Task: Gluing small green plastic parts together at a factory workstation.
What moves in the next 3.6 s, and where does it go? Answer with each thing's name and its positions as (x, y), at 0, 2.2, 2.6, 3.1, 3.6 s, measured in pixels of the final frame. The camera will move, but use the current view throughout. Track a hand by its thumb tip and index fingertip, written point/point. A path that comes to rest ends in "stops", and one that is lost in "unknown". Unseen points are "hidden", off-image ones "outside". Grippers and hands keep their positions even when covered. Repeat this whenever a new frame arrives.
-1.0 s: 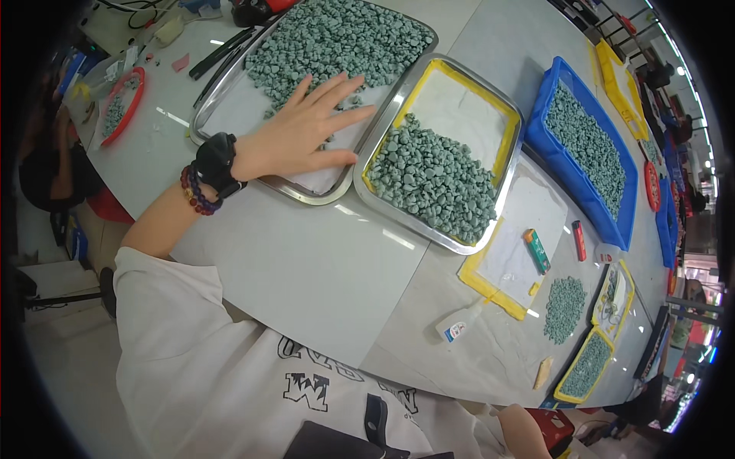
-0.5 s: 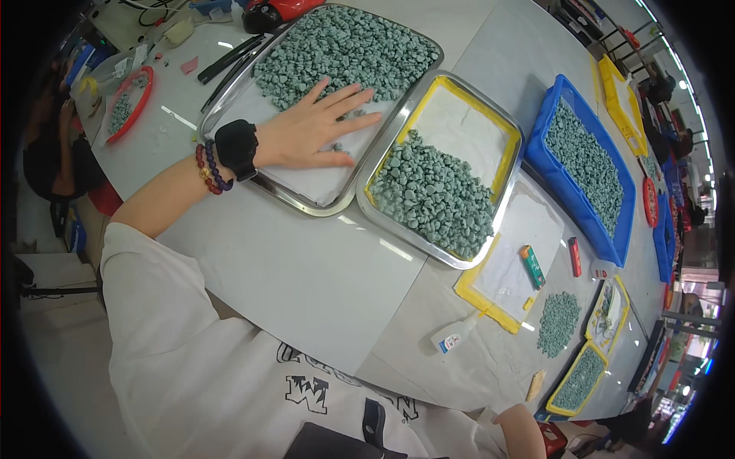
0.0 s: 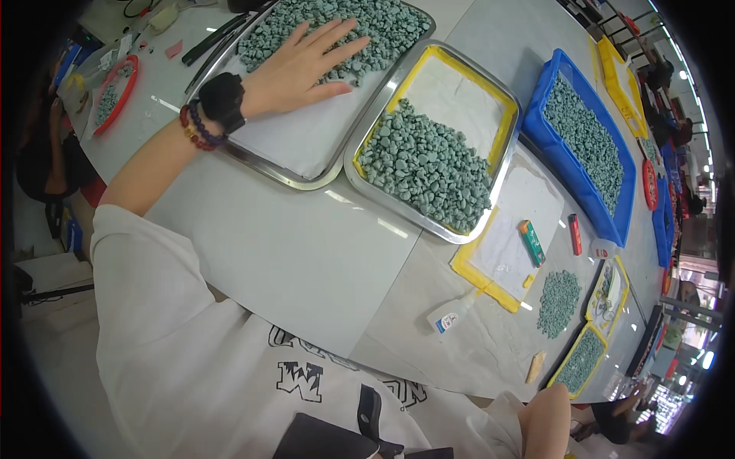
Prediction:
glue bottle with yellow nozzle: (449, 317) (449, 317) (449, 317) (440, 323) (454, 342)
left hand: (343, 82)/(367, 41) (442, 169)/(450, 130) (419, 201)/(429, 159) (390, 133)/(409, 133) (390, 111)/(413, 114)

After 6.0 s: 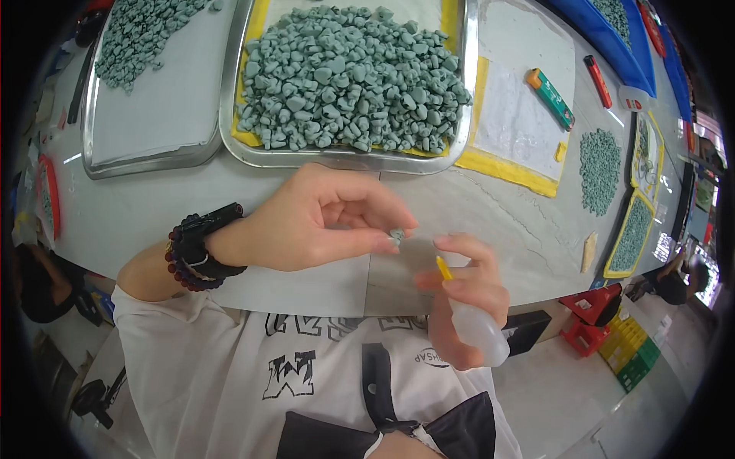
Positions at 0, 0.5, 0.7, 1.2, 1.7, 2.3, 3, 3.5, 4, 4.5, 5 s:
glue bottle with yellow nozzle: (475, 328) (466, 320) (465, 321) (466, 321) (467, 320) (492, 198) stops
green stone-shaped plastic piece: (396, 236) (401, 240) (401, 241) (402, 240) (402, 241) (389, 226) (389, 224) (388, 224) (388, 223) (390, 222) (399, 228)
tiny green plastic part: hidden hidden hidden hidden hidden hidden hidden (578, 220) (578, 219) (577, 219) (395, 243)
left hand: (378, 247)/(402, 226) (383, 253)/(411, 230) (383, 253)/(411, 230) (383, 253)/(411, 229) (381, 251)/(408, 230) (371, 236)/(399, 215) (373, 232)/(399, 214) unknown
right hand: (486, 327)/(447, 279) (474, 339)/(426, 278) (468, 340)/(424, 277) (470, 340)/(426, 281) (471, 337)/(426, 282) (502, 227)/(507, 207) (589, 216)/(592, 210) (582, 228)/(585, 223) (582, 228)/(587, 222) (583, 225)/(587, 223) (407, 255)/(410, 252)

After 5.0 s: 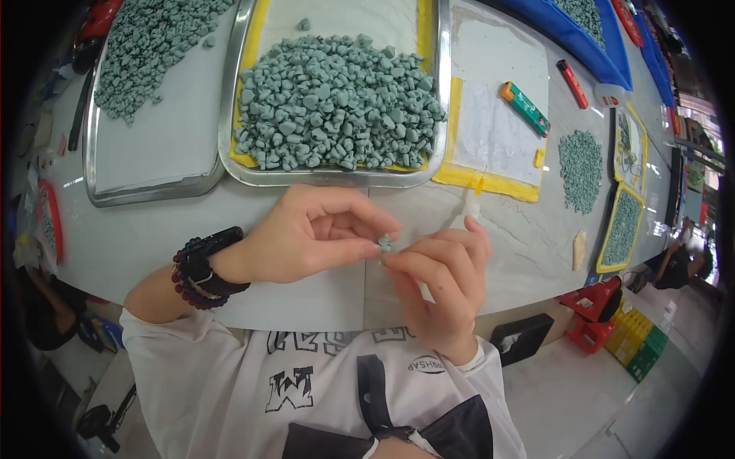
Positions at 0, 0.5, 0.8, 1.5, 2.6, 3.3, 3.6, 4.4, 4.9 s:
glue bottle with yellow nozzle: (469, 213) (469, 213) (469, 213) (469, 213) (469, 213) (469, 213) (469, 213) (469, 213) (488, 337)
green stone-shaped plastic piece: (303, 24) (303, 24) (303, 24) (303, 24) (303, 24) (303, 24) (303, 24) (327, 98) (379, 245)
left hand: (366, 254)/(391, 226) (364, 251)/(385, 238) (365, 251)/(387, 243) (366, 260)/(389, 246) (363, 257)/(382, 245) (360, 254)/(382, 244) (351, 251)/(371, 246) (307, 105)/(320, 89) (370, 264)/(397, 236)
right hand: (394, 267)/(396, 263) (395, 258)/(400, 250) (395, 254)/(402, 248) (387, 259)/(402, 252) (393, 262)/(397, 249) (395, 255)/(398, 248) (387, 254)/(389, 247) (470, 276)/(507, 232) (458, 385)/(465, 304)

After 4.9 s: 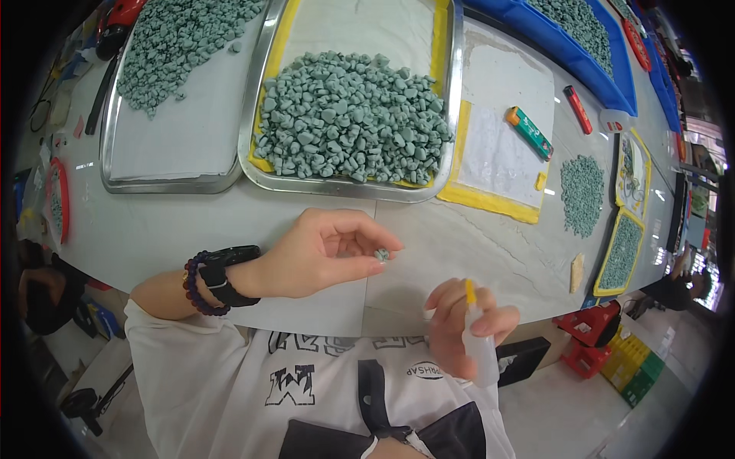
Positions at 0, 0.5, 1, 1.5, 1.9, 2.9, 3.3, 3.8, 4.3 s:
glue bottle with yellow nozzle: (479, 344) (447, 331) (446, 329) (449, 332) (450, 332) (454, 256) stops
tiny green plastic part: hidden hidden hidden hidden hidden hidden (565, 227) (418, 267) (404, 260)
right hand: (449, 390)/(460, 314) (440, 359)/(408, 293) (440, 350)/(410, 288) (438, 339)/(409, 291) (439, 334)/(412, 291) (568, 241)/(573, 235) (569, 236)/(573, 231) (434, 271)/(439, 261) (411, 267)/(419, 254)

